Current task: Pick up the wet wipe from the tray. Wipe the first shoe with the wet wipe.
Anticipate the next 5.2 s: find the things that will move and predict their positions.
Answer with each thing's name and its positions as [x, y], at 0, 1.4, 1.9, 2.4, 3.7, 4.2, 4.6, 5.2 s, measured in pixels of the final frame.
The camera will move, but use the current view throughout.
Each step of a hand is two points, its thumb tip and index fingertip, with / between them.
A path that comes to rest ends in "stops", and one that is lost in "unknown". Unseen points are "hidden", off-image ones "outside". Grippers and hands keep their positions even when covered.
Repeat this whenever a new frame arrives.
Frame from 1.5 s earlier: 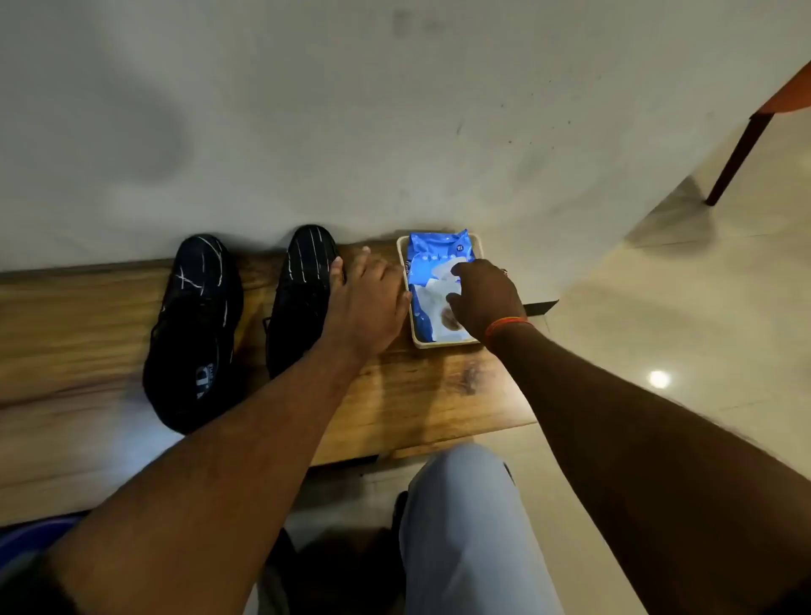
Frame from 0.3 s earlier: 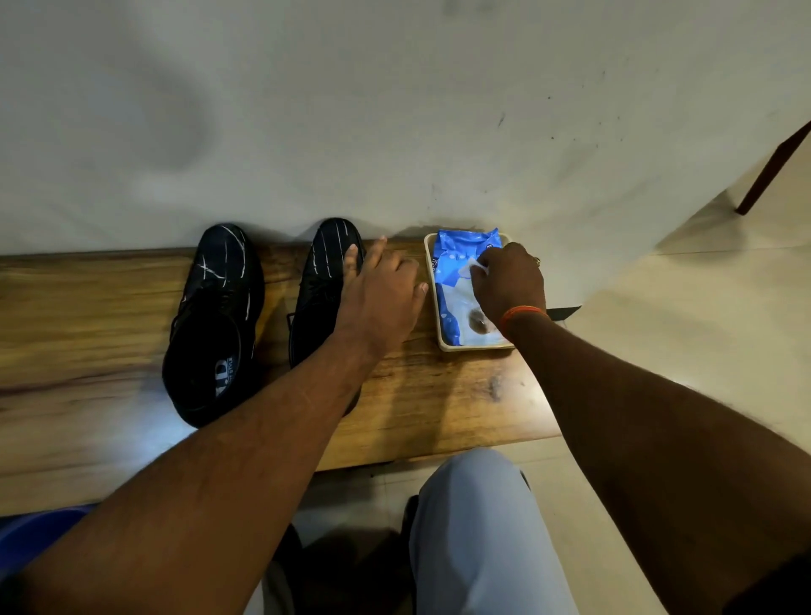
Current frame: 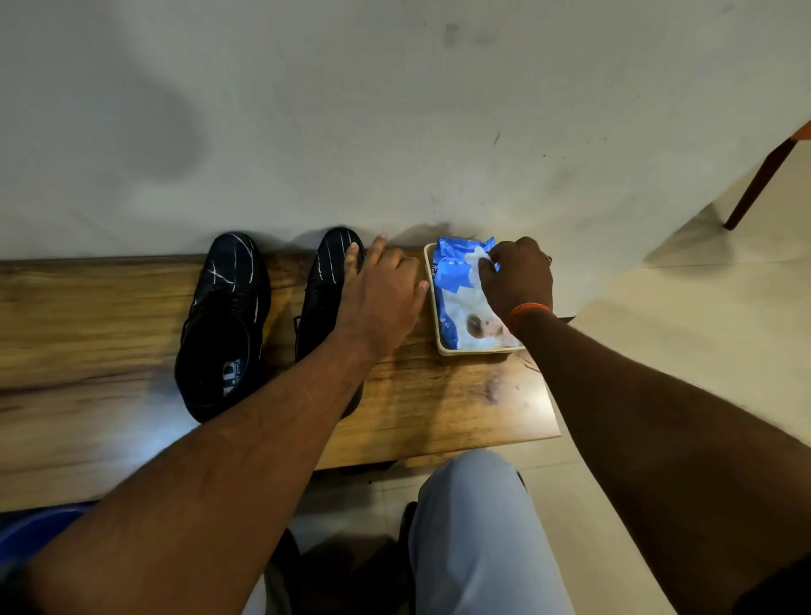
white wet wipe: [485, 261] [432, 224] [288, 226] [254, 243] [246, 274] [214, 282] [196, 315] [231, 312]
black lace-up leather shoe: [223, 326] [223, 326] [223, 326] [217, 338] [205, 384] [206, 384] [207, 390] [201, 395]
left hand: [424, 278]/[414, 263] [326, 268]/[319, 250] [185, 312]/[181, 296] [202, 356]/[181, 338] [151, 398]/[170, 386] [156, 393]/[175, 381] [158, 394]/[173, 384] [141, 401]/[166, 360]
right hand: [488, 254]/[493, 254] [466, 160]/[469, 170] [271, 220]/[301, 202] [271, 247]/[252, 233] [223, 267]/[224, 252] [216, 281]/[206, 255] [199, 316]/[170, 308] [244, 307]/[224, 306]

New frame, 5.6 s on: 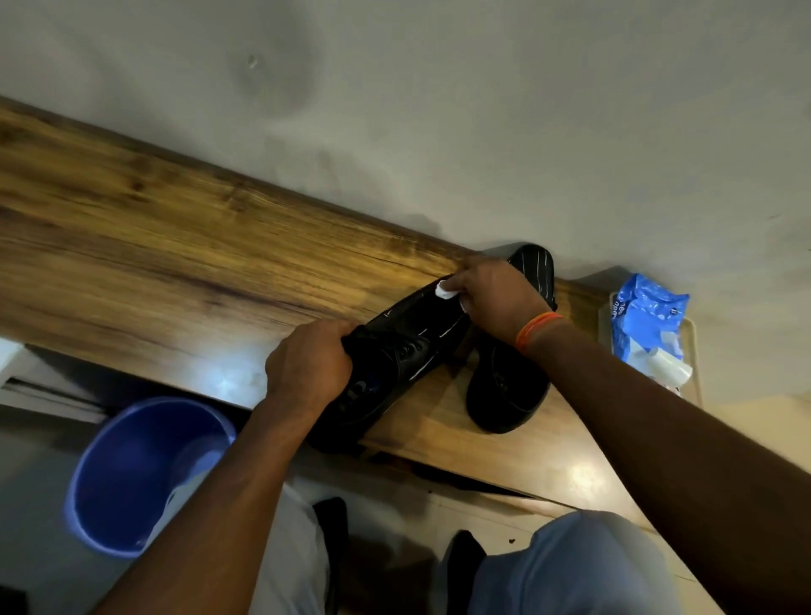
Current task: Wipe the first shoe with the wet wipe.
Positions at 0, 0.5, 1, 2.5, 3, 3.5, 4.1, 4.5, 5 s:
white wet wipe: [445, 290] [447, 281] [448, 271] [441, 273] [416, 309] [411, 309] [466, 273] [473, 261] [474, 267]
black lace-up leather shoe: [390, 358] [386, 356] [384, 353] [374, 348] [373, 344] [373, 338] [388, 350] [397, 335] [401, 328]
left hand: [339, 341]/[364, 312] [335, 345]/[357, 319] [328, 348]/[356, 321] [329, 352]/[347, 346] [335, 351]/[350, 345] [336, 350]/[351, 344] [339, 356]/[362, 338] [333, 333]/[363, 295] [330, 330]/[356, 270]
right hand: [466, 293]/[438, 281] [464, 289]/[442, 279] [466, 276]/[442, 268] [452, 280]/[438, 262] [425, 322]/[414, 295] [420, 324]/[409, 303] [472, 277]/[464, 263] [483, 276]/[467, 256] [484, 283]/[468, 263]

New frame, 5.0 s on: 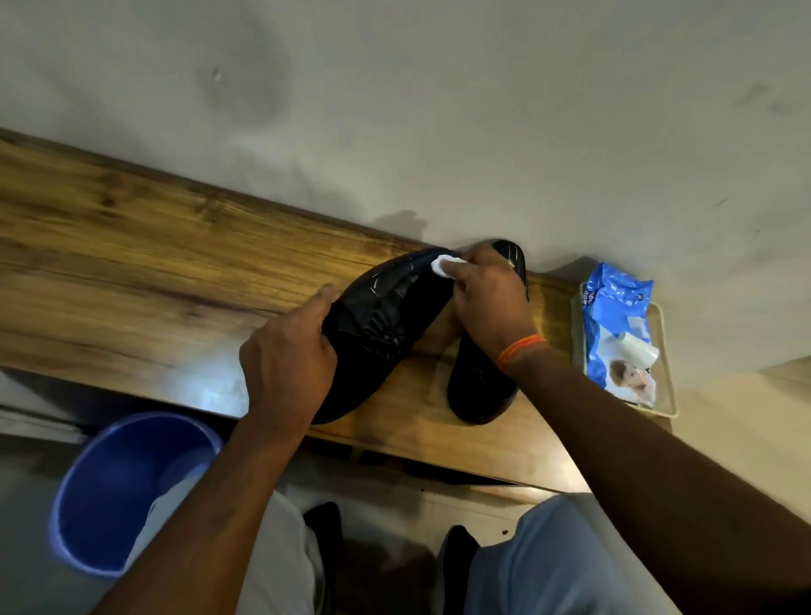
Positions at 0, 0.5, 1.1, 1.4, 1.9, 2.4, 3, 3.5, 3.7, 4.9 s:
white wet wipe: [445, 265] [413, 264] [442, 241] [350, 276] [400, 270] [421, 257] [451, 228] [419, 282] [413, 308] [448, 238]
black lace-up leather shoe: [376, 327] [376, 317] [380, 313] [376, 326] [378, 309] [384, 302] [386, 302] [387, 313] [378, 311] hidden
left hand: [307, 333]/[329, 273] [308, 326]/[329, 313] [308, 315]/[329, 310] [313, 310]/[330, 310] [296, 317]/[314, 309] [294, 319]/[305, 310] [306, 327]/[306, 311] [325, 344]/[329, 290] [318, 348]/[321, 293] unknown
right hand: [455, 279]/[438, 261] [428, 295]/[407, 262] [463, 259]/[432, 240] [370, 297]/[346, 291] [425, 292]/[398, 261] [447, 273]/[420, 247] [477, 251]/[443, 225] [447, 308]/[428, 243] [438, 327]/[414, 271] [469, 255]/[444, 216]

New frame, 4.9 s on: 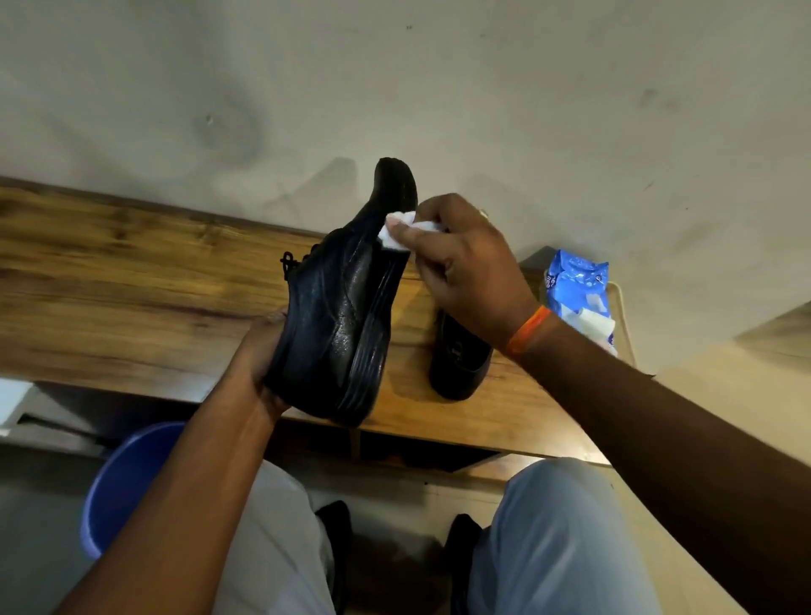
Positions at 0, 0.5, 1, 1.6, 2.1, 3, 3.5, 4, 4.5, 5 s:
white wet wipe: [399, 231] [379, 269] [424, 193] [443, 174] [425, 180] [379, 202] [375, 223] [375, 239] [394, 260] [348, 269]
black lace-up leather shoe: hidden [351, 292] [384, 248] [405, 232] [380, 294] [391, 304] [386, 302] [359, 284] [337, 283] [326, 305]
right hand: [418, 243]/[394, 213] [408, 284]/[376, 249] [436, 203]/[423, 170] [457, 184]/[436, 156] [457, 194]/[430, 160] [390, 220]/[372, 186] [395, 235]/[373, 221] [389, 247]/[373, 222] [413, 273]/[391, 247] [361, 284]/[341, 258]

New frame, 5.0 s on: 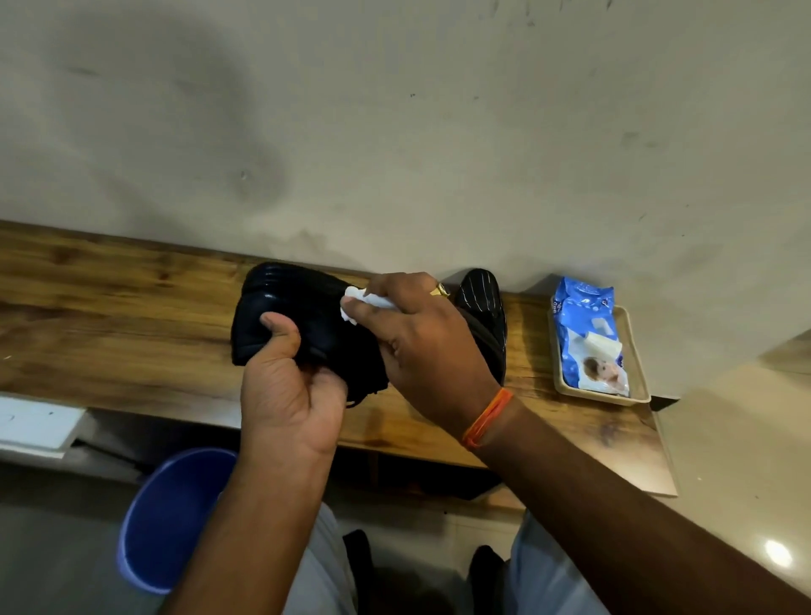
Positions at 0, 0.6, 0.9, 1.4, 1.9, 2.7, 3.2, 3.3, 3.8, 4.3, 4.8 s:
white wet wipe: [361, 302] [396, 294] [422, 300] [439, 308] [430, 315] [416, 324] [431, 293] [437, 284] [413, 330] [482, 266] [381, 335]
black lace-up leather shoe: [342, 334] [338, 320] [347, 300] [380, 327] [379, 329] [409, 377] [418, 335] [409, 332] [380, 350] [383, 355] [385, 371]
left hand: [296, 302]/[309, 292] [287, 295]/[280, 278] [308, 267]/[320, 254] [373, 358]/[380, 340] [340, 389]/[366, 385] [356, 423]/[366, 421] [370, 412]/[394, 358] [397, 425]/[347, 350] [372, 441]/[340, 399] [347, 435]/[299, 388] [343, 420]/[297, 386]
right hand: [372, 315]/[355, 293] [410, 310]/[391, 286] [437, 316]/[419, 287] [452, 297]/[442, 268] [424, 312]/[410, 295] [381, 369]/[397, 309] [447, 324]/[427, 278] [451, 318]/[436, 269] [397, 361]/[409, 314] [466, 276]/[467, 247] [404, 338]/[369, 335]

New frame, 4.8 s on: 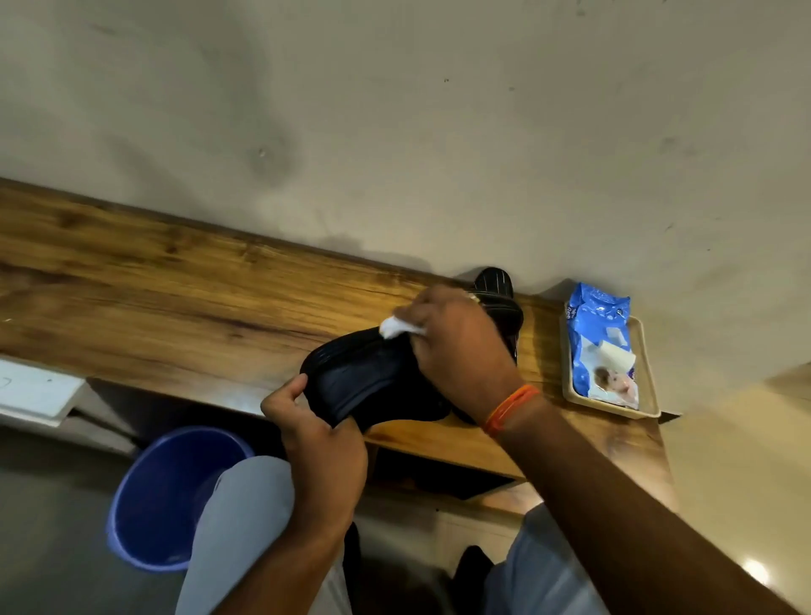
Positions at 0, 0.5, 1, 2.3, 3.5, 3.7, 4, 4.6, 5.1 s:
white wet wipe: [398, 327] [416, 297] [375, 321] [470, 261] [413, 292] [453, 266] [420, 310] [450, 283] [483, 248]
black lace-up leather shoe: [398, 365] [398, 361] [389, 361] [384, 345] [392, 339] [395, 358] [397, 349] [395, 342] [403, 328]
left hand: [351, 412]/[307, 374] [345, 421]/[318, 394] [342, 416]/[315, 390] [336, 417]/[300, 389] [342, 426]/[306, 391] [348, 437]/[301, 384] [352, 435]/[322, 379] [350, 436]/[322, 380] [351, 425]/[339, 369]
right hand: [422, 332]/[385, 326] [433, 298]/[414, 288] [385, 315]/[371, 311] [491, 286]/[463, 265] [444, 317]/[409, 285] [476, 293]/[447, 261] [454, 326]/[416, 296] [482, 305]/[447, 272] [505, 271]/[485, 237]

